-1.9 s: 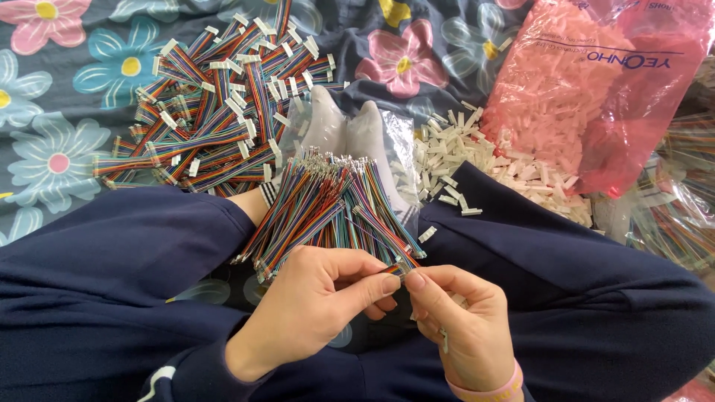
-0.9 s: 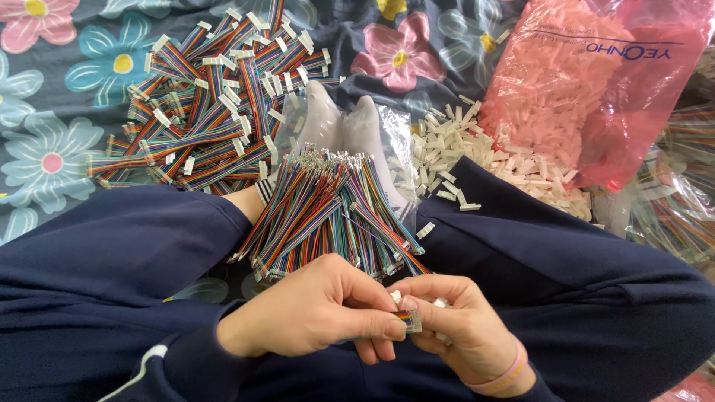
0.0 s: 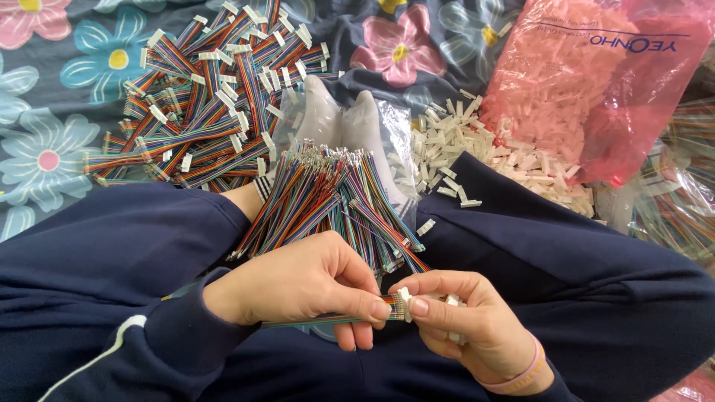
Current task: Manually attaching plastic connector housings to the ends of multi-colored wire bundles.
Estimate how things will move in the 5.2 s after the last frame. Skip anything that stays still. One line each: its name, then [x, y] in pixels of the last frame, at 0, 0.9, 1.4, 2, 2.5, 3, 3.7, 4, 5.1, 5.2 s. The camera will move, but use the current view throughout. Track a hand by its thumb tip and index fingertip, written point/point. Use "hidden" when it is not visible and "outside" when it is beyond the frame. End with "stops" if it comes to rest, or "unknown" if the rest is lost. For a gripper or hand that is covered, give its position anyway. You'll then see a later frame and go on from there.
rainbow ribbon cable: [333, 315] [323, 303] [317, 300] [312, 288] [311, 277] [174, 130] [148, 122] stops
rainbow ribbon cable: [385, 232] [385, 232] [385, 232] [385, 232] [385, 232] [383, 232] [413, 247] [415, 221] [396, 209] [386, 221]
white connector housing: [404, 300] [394, 295] [388, 299] [392, 282] [394, 280] [210, 97] [187, 101] stops
handful of white connector housings: [454, 318] [439, 303] [432, 306] [433, 297] [436, 311] [436, 279] [451, 324] [437, 329] [435, 307] [432, 308]
left hand: [379, 317]/[374, 331] [377, 310]/[370, 327] [368, 307]/[356, 331] [374, 295]/[358, 304] [374, 298]/[381, 284] [265, 189]/[259, 155] [399, 265]/[424, 272] [402, 264]/[393, 275] [408, 267]/[429, 271] [399, 255]/[419, 264]
right hand: [417, 307]/[398, 296] [402, 307]/[394, 301] [393, 311]/[386, 303] [399, 289]/[392, 277] [407, 281]/[396, 274] [417, 272]/[420, 256] [413, 303]/[401, 321] [425, 288]/[421, 323] [404, 288]/[394, 304] [399, 291]/[388, 300]

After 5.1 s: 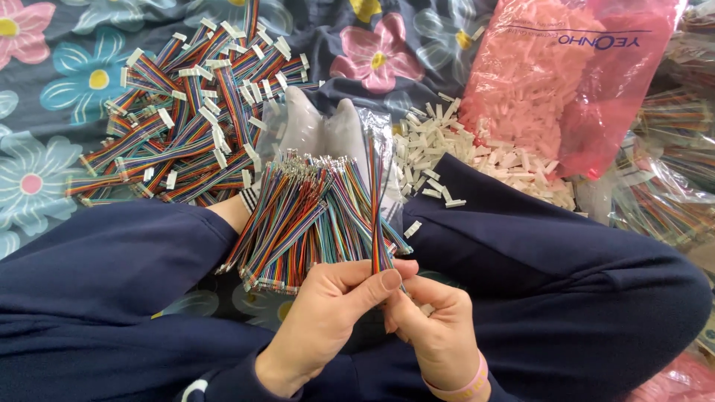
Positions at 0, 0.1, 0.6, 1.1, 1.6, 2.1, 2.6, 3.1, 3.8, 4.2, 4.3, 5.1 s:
rainbow ribbon cable: [378, 218] [368, 229] [347, 248] [344, 328] [342, 337] [342, 335] [344, 338] [345, 345] [332, 295] [328, 319] [326, 327] [311, 317]
white connector housing: hidden hidden hidden hidden hidden hidden hidden hidden hidden [396, 273] [383, 279] [349, 224]
handful of white connector housings: [425, 310] [422, 312] [419, 333] hidden hidden hidden hidden hidden [420, 287] [414, 302] [412, 304] [420, 293]
left hand: [393, 274]/[415, 276] [384, 263]/[404, 270] [329, 200]/[350, 205] [388, 293]/[398, 302] [381, 295]/[389, 301] [383, 295]/[391, 304] [383, 298]/[393, 306] [387, 301]/[396, 312] [362, 256]/[379, 257] [370, 300]/[382, 312] [370, 307]/[383, 319] [360, 307]/[370, 315]
right hand: [393, 294]/[384, 310] [389, 297]/[378, 307] [382, 319]/[368, 320] [397, 264]/[380, 269] [402, 260]/[388, 281] [405, 266]/[392, 281] [404, 263]/[385, 277] [403, 267]/[380, 281] [420, 251]/[391, 228] [395, 277]/[378, 264] [391, 281]/[376, 263] [420, 265]/[388, 253]

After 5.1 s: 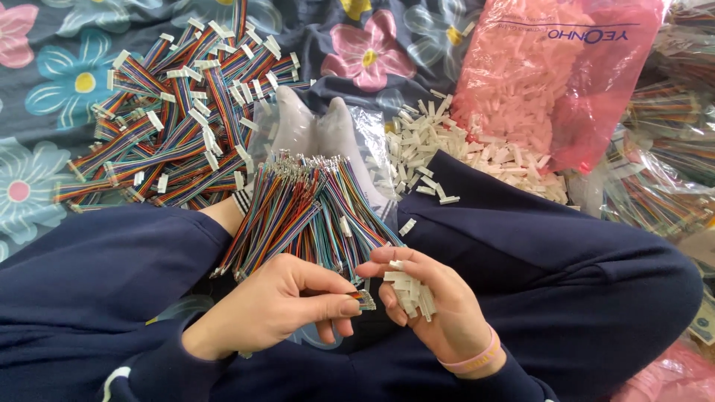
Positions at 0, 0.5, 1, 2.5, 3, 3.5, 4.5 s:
rainbow ribbon cable: [299, 322] [306, 326] [296, 328] [289, 320] [286, 318] [290, 313] [286, 303]
handful of white connector housings: [410, 293] [406, 319] [405, 303] [413, 300] [403, 308] [410, 306] [403, 298]
left hand: [349, 308]/[360, 317] [355, 314]/[364, 329] [349, 323]/[358, 335] [345, 317]/[338, 334] [340, 316]/[335, 335] [337, 315]/[323, 345] [342, 300]/[331, 309]
right hand: [409, 264]/[378, 253] [377, 288]/[360, 285] [372, 312]/[360, 307] [382, 307]/[370, 299] [369, 315]/[361, 305] [374, 312]/[368, 300] [371, 293]/[365, 282]

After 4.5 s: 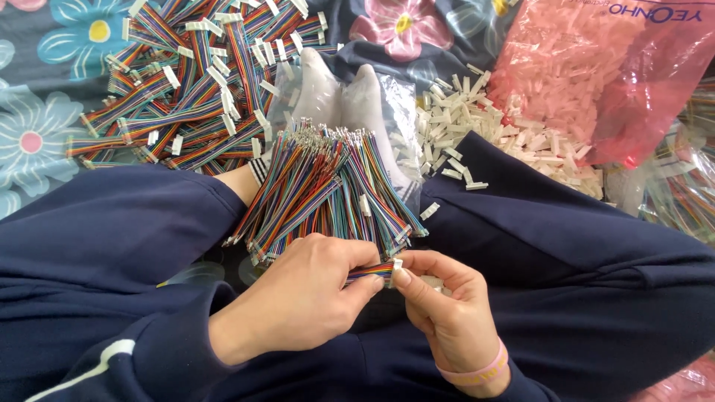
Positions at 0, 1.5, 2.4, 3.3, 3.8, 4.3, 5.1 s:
rainbow ribbon cable: [324, 279] [119, 138] stops
rainbow ribbon cable: hidden hidden [355, 204] [348, 210] [340, 232] [348, 308] [339, 315]
white connector housing: [397, 269] [143, 106] stops
left hand: [374, 283]/[361, 289] [257, 206]/[242, 207] [362, 270]/[379, 261] [358, 228]/[376, 236] [314, 166]/[342, 166] [388, 278]/[398, 287] [387, 276]/[396, 292]
right hand: [401, 278]/[394, 266] [342, 293]/[331, 299] [360, 287]/[353, 297] [374, 288]/[369, 304] [370, 316]/[353, 311] [405, 244]/[383, 256] [405, 250]/[383, 255]

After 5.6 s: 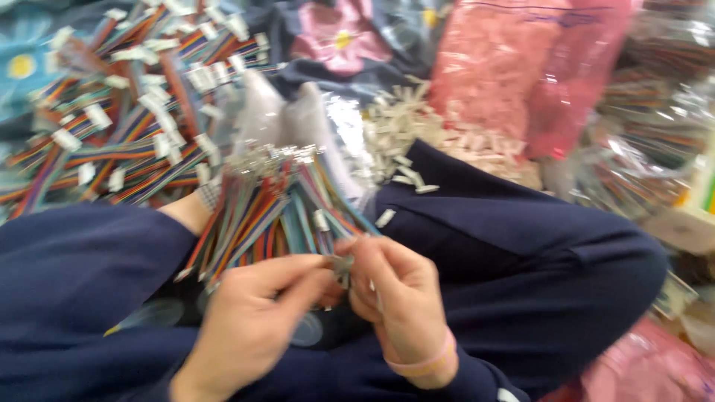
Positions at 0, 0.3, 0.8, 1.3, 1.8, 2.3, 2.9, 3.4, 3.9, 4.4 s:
rainbow ribbon cable: [285, 307] [285, 297] [289, 293] [263, 322] [267, 353] [256, 343] [253, 342] [246, 337] [248, 326] [246, 325]
white connector housing: hidden hidden [367, 262] [341, 299] [325, 312] [332, 307] [327, 313] [321, 312] [318, 303] [315, 306]
handful of white connector housings: hidden [371, 289] [372, 299] [389, 314] [391, 320] [393, 325] [396, 327] [385, 299] [379, 296] [382, 302]
left hand: [319, 286]/[336, 269] [314, 278]/[333, 273] [313, 295]/[333, 286] [322, 306]/[335, 316] [332, 349]/[339, 360] [324, 327]/[325, 344] [321, 328]/[318, 345] [317, 326]/[311, 343] [320, 314]/[317, 334] [309, 313]/[293, 344]
right hand: [361, 253]/[343, 250] [367, 255]/[353, 238] [364, 260]/[338, 252] [361, 293]/[348, 281] [345, 311]/[334, 313] [365, 305]/[351, 303] [362, 308]/[348, 305] [358, 305]/[345, 299] [348, 305]/[340, 300] [346, 309]/[340, 301]

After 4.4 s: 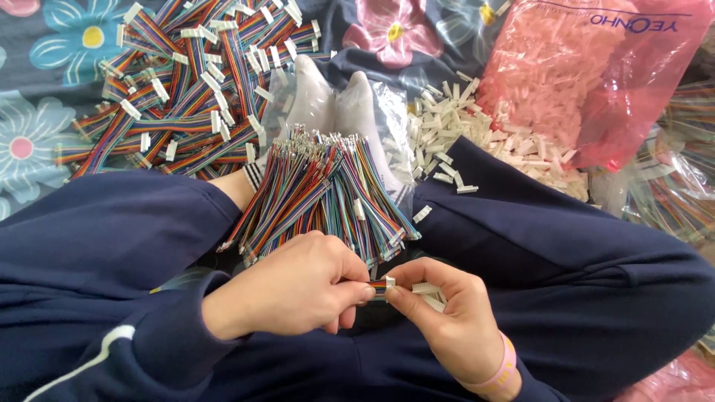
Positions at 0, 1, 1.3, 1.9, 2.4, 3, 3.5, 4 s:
rainbow ribbon cable: [317, 295] [120, 175] [74, 135] stops
rainbow ribbon cable: hidden [384, 206] [372, 209] [337, 231] [331, 226] [347, 291] [345, 317] [334, 332]
white connector housing: [389, 286] [155, 143] [68, 89] stops
left hand: [360, 295]/[343, 322] [237, 175]/[242, 158] [247, 204]/[237, 200] [324, 253]/[339, 250] [333, 213]/[358, 225] [375, 260]/[394, 257] [388, 295]/[410, 284] [385, 307]/[397, 317]
right hand: [392, 297]/[387, 288] [436, 247]/[417, 243] [402, 255]/[385, 264] [344, 292]/[333, 297] [362, 308]/[351, 308] [420, 273]/[411, 292] [406, 249]/[374, 270] [416, 252]/[381, 259]

